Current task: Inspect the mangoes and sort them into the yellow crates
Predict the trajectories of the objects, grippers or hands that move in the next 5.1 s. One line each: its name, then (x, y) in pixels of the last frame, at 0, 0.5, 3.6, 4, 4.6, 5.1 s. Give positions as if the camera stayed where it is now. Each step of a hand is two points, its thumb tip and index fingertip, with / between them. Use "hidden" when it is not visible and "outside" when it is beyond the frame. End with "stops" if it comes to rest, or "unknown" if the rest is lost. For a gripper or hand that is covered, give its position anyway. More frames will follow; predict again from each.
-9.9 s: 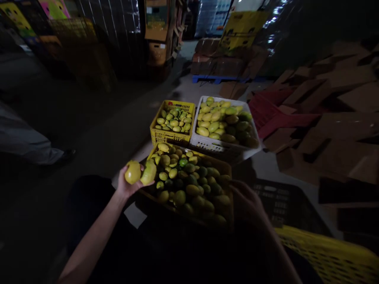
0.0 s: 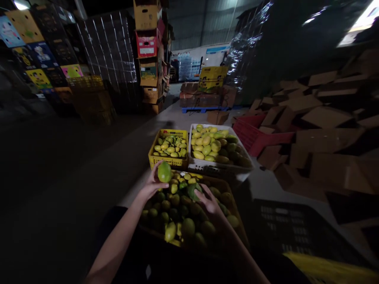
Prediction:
large bright green mango: (164, 172) (159, 183) (199, 195) (199, 196) (199, 196) (199, 190)
dark green mango: (195, 192) (194, 197) (177, 185) (178, 182) (179, 183) (180, 179)
left hand: (169, 186)/(163, 162) (157, 174)/(167, 175) (176, 172)/(182, 183) (176, 170)/(182, 177) (175, 171)/(183, 177) (175, 171)/(186, 177)
right hand: (195, 189)/(194, 187) (201, 193)/(196, 191) (203, 189)/(195, 189) unknown

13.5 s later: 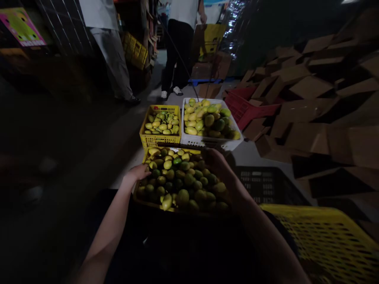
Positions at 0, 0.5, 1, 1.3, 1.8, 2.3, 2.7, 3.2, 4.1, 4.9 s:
small green mango: hidden (222, 162) (225, 162) (210, 160) (198, 155) (206, 156) (205, 157) (197, 154) (193, 153) (194, 152)
small yellow mango: hidden hidden hidden (163, 155) (184, 153) (185, 150) (188, 152) (180, 150) stops

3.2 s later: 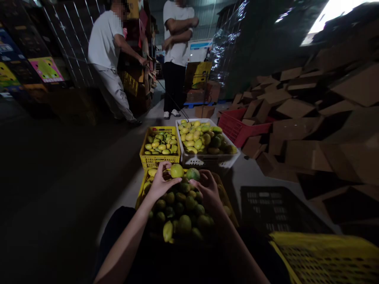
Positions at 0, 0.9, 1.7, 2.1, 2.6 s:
left hand: (181, 179)/(172, 166) (179, 179)/(173, 165) (172, 172)/(173, 168) (177, 173)/(178, 170) (171, 168)/(174, 171)

